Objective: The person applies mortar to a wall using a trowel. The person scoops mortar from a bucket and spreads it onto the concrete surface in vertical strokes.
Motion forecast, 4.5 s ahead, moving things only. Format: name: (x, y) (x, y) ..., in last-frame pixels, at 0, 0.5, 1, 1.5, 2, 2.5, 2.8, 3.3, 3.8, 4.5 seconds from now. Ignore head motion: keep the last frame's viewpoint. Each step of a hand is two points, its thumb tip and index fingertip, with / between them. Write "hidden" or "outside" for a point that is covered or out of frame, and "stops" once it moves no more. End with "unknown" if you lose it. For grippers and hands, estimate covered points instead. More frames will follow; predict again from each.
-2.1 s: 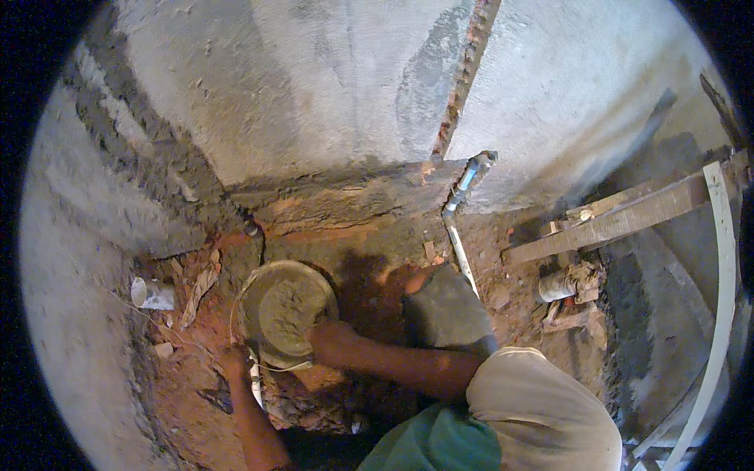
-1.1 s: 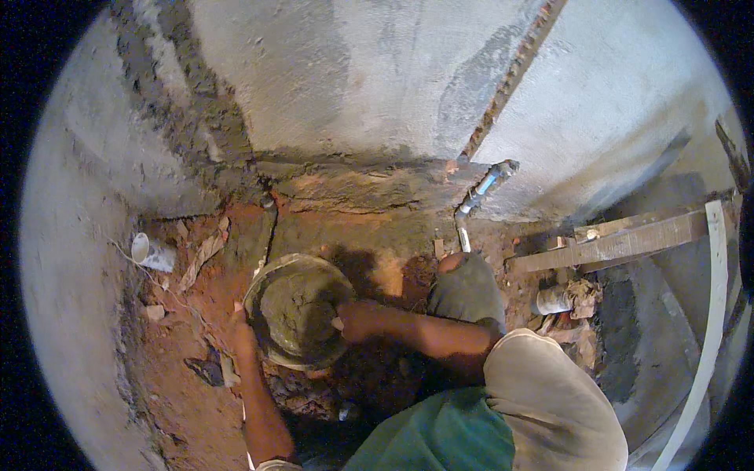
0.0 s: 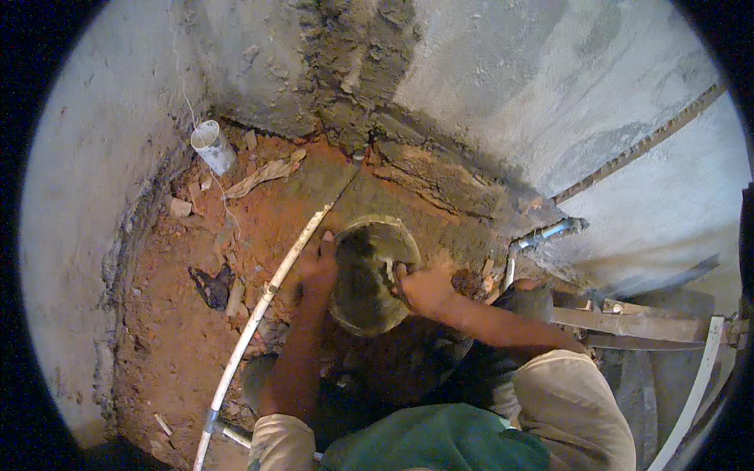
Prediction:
round mortar bucket: (373, 276) (378, 276) (381, 276) (372, 278) (364, 279) (369, 278) (333, 291) (327, 300) (328, 300) (319, 309)
wooden-handled trowel: (391, 274) (399, 281) (412, 312) (390, 321) (399, 316) (405, 312) (377, 301) (383, 280) (359, 327) (403, 301)
left hand: (329, 239)/(326, 234) (342, 236)/(339, 243) (344, 233)/(341, 244) (330, 243)/(328, 257) (320, 238)/(318, 252) (320, 247)/(318, 261) (277, 257)/(278, 268) (282, 256)/(285, 274) (287, 257)/(290, 271) (255, 323)/(265, 326)
right hand: (409, 289)/(409, 272) (410, 301)/(415, 278) (412, 321)/(413, 313) (388, 322)/(390, 332) (413, 303)/(395, 326) (403, 323)/(417, 312) (391, 316)/(389, 296) (391, 297)/(399, 277) (366, 336)/(363, 324) (442, 314)/(433, 291)

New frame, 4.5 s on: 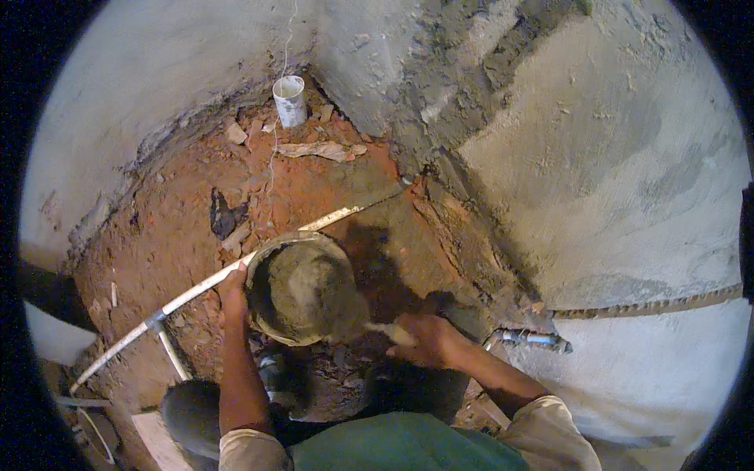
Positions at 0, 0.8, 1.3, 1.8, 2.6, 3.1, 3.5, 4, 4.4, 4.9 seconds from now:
wooden-handled trowel: (368, 325) (460, 309) (348, 282) (325, 316) (468, 237) (442, 280) (437, 220) (473, 226) (440, 232) (443, 190)
left hand: (241, 267)/(248, 275) (248, 271)/(253, 272) (259, 269)/(258, 272) (253, 268)/(256, 274) stops
right hand: (392, 355)/(397, 332) (456, 319)/(458, 323) (357, 306)/(359, 299) (334, 337)/(338, 323) (465, 250)/(464, 252) (439, 293)/(443, 289) (430, 236)/(443, 232) (466, 236)/(472, 236) (432, 244)/(449, 247) (436, 199)/(445, 201)

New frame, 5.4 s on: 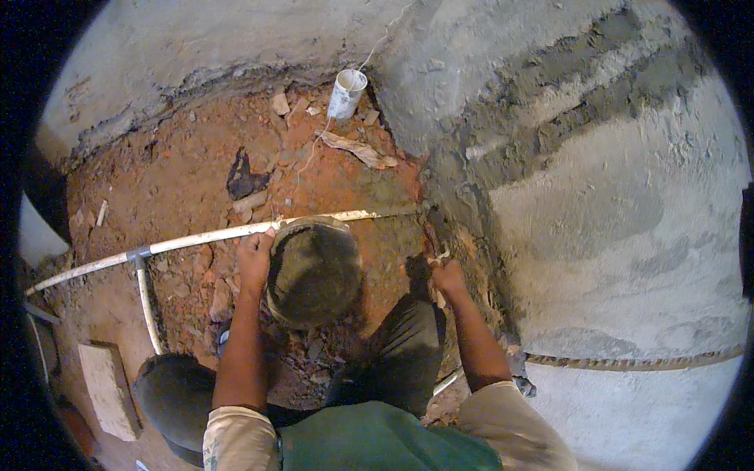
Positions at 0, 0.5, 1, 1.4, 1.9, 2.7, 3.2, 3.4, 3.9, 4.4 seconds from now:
round mortar bucket: (315, 272) (307, 275) (309, 273) (311, 276) (317, 275) (313, 277) (306, 283) (301, 283) (310, 278) (323, 279)
wooden-handled trowel: (441, 256) (445, 274) (471, 259) (472, 297) (336, 270) (324, 309) (371, 331) (395, 301) (437, 331) (338, 306)
left hand: (270, 232)/(266, 249) (265, 235)/(263, 251) (265, 232)/(263, 246) (268, 234)/(265, 251) (279, 239)/(276, 248) (274, 239)/(272, 248) (257, 244)/(254, 244) (255, 244)/(246, 241) (260, 241)/(261, 251) (283, 244)/(280, 258)
right hand: (433, 263)/(441, 270) (436, 283)/(448, 286) (463, 269)/(469, 272) (456, 317)/(460, 312) (340, 300)/(342, 293) (329, 329)/(335, 321) (393, 359)/(390, 336) (418, 320)/(410, 313) (441, 346)/(437, 344) (352, 317)/(352, 311)

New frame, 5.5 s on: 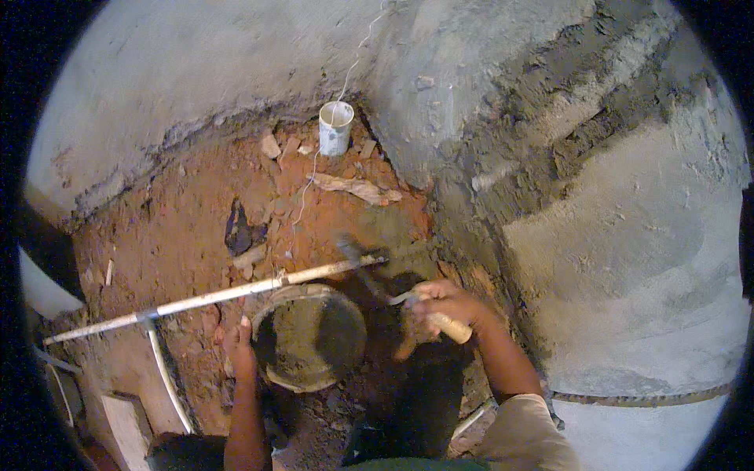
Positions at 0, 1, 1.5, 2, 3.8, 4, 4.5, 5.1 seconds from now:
round mortar bucket: (309, 337) (329, 338) (318, 336) (322, 331) (320, 335) (316, 335) (317, 332) (325, 334)
wooden-handled trowel: (401, 298) (346, 341) (343, 363) (399, 319) (407, 367) (482, 298) (467, 341) (473, 282)
left hand: (246, 320)/(247, 340) (290, 317)/(293, 334) (274, 313)/(280, 326) (265, 307)/(268, 325) (265, 310)/(268, 327) (260, 310)/(264, 322) (261, 307)/(261, 326) (266, 306)/(265, 327)
right hand: (420, 307)/(414, 303) (360, 365)/(360, 354) (367, 387)/(370, 373) (425, 333)/(419, 326) (432, 394)/(429, 374) (494, 313)/(489, 309) (472, 356)/(465, 357) (460, 291)/(469, 286)

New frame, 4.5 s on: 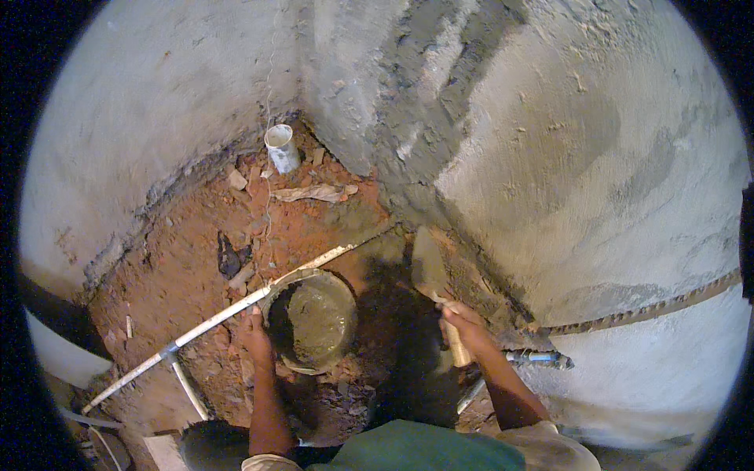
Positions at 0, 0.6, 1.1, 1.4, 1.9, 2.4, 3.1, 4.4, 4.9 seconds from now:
wooden-handled trowel: (438, 297) (435, 243) (462, 245) (445, 259) (465, 240) (433, 247) (423, 242) (447, 225) (440, 254)
right hand: (446, 310)/(443, 313) (423, 254)/(434, 248) (449, 261)/(462, 258) (438, 276)/(452, 270) (456, 257)/(461, 256) (426, 255)/(433, 255) (416, 256)/(430, 258) (437, 241)/(448, 240) (435, 268)/(447, 266)

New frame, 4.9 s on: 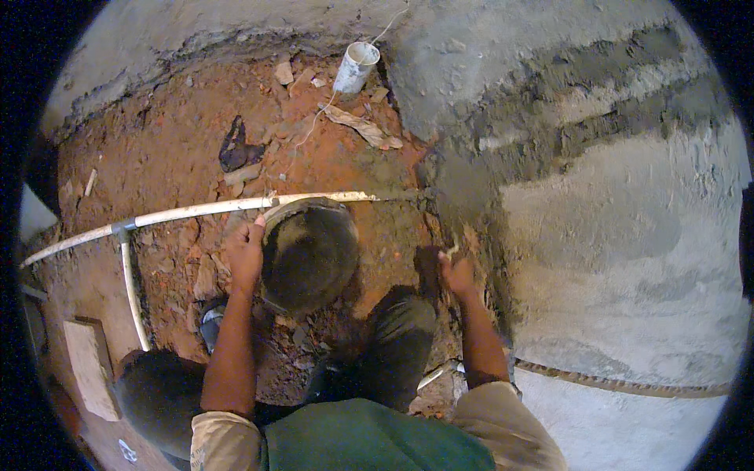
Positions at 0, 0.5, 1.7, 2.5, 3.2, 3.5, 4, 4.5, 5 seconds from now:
wooden-handled trowel: (451, 247) (443, 231) (461, 216) (470, 214) (509, 218) (576, 191) (634, 166) (693, 154) (713, 139)
left hand: (261, 220)/(259, 240) (260, 219)/(258, 241) (260, 220)/(258, 239) (257, 216)/(252, 237) (255, 216)/(250, 235) (251, 214)/(248, 232) (253, 214)/(248, 232) (255, 213)/(255, 225) (259, 212)/(256, 223)
right hand: (442, 257)/(451, 260) (430, 242)/(441, 250) (448, 226)/(460, 229) (461, 222)/(467, 226) (495, 230)/(502, 234) (568, 199)/(566, 212) (630, 182)/(615, 194) (692, 164)/(681, 185) (711, 151)/(696, 168)

